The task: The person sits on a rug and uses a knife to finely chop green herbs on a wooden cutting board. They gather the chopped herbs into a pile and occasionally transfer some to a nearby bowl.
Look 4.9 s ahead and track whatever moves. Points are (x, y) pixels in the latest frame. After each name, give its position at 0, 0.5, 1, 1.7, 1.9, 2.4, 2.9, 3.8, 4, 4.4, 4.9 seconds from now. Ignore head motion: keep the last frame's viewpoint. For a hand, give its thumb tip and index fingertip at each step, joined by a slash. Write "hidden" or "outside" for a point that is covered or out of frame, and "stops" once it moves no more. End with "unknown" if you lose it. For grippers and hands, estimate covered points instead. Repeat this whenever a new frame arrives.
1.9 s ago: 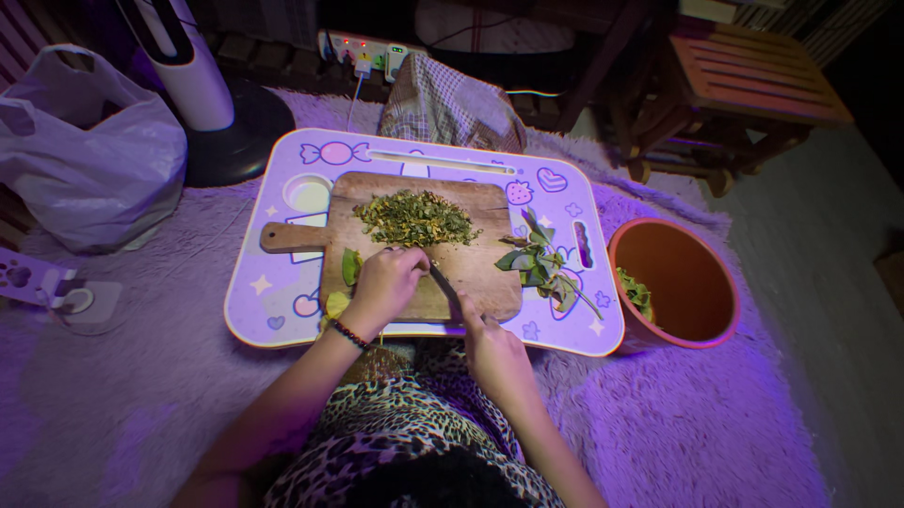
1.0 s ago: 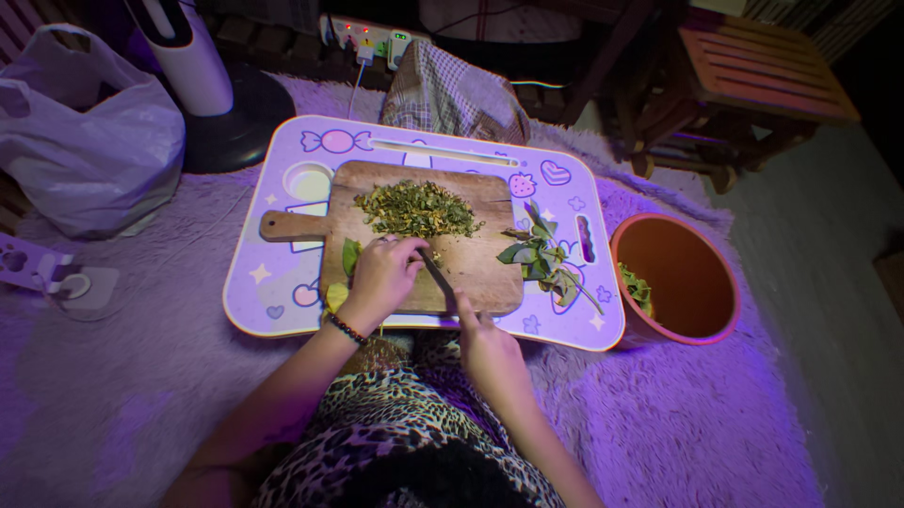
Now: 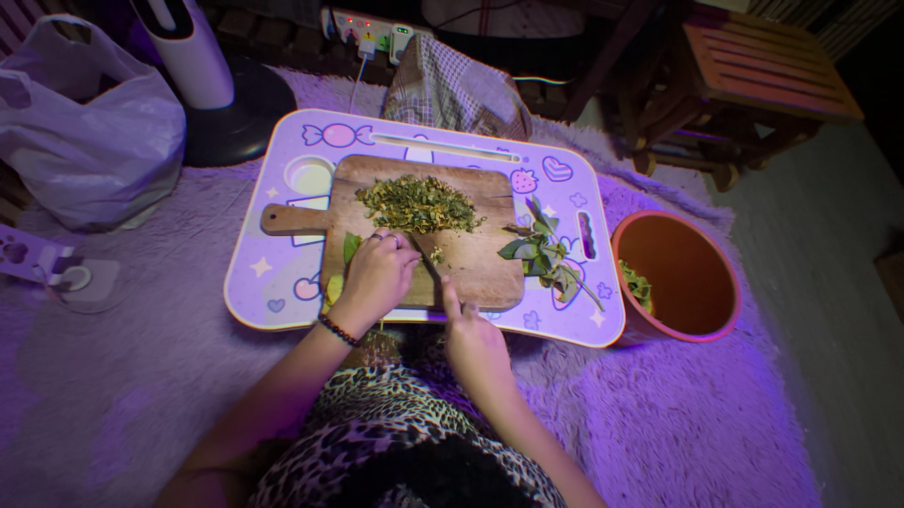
left hand: (414, 263)/(415, 260) (414, 261)/(421, 259) (419, 262)/(418, 257) (424, 261)/(424, 250) (421, 262)/(424, 247) (422, 260)/(423, 249) (422, 262)/(422, 246) (418, 265)/(430, 225) (420, 266)/(428, 227) (414, 263)/(420, 227) (413, 261)/(417, 228)
right hand: (464, 328)/(455, 278) (472, 325)/(469, 285) (461, 322)/(455, 274) (472, 330)/(466, 288) (478, 331)/(474, 284) (471, 333)/(465, 287) stops

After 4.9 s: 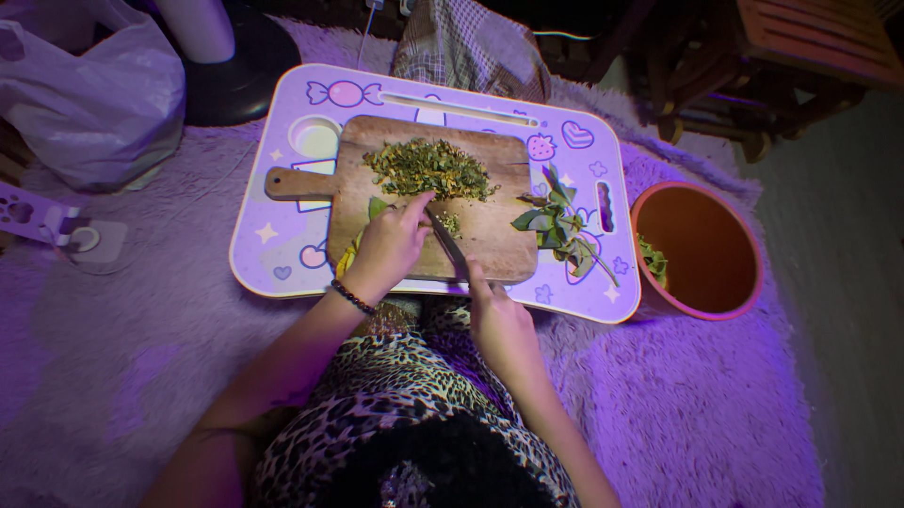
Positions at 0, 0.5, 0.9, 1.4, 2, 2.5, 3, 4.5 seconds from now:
left hand: (427, 229)/(432, 194) (429, 231)/(433, 202) (426, 238)/(424, 233) (420, 238)/(423, 232) (418, 239)/(420, 233) (426, 235)/(429, 229) (427, 233)/(426, 230) (421, 237)/(419, 234)

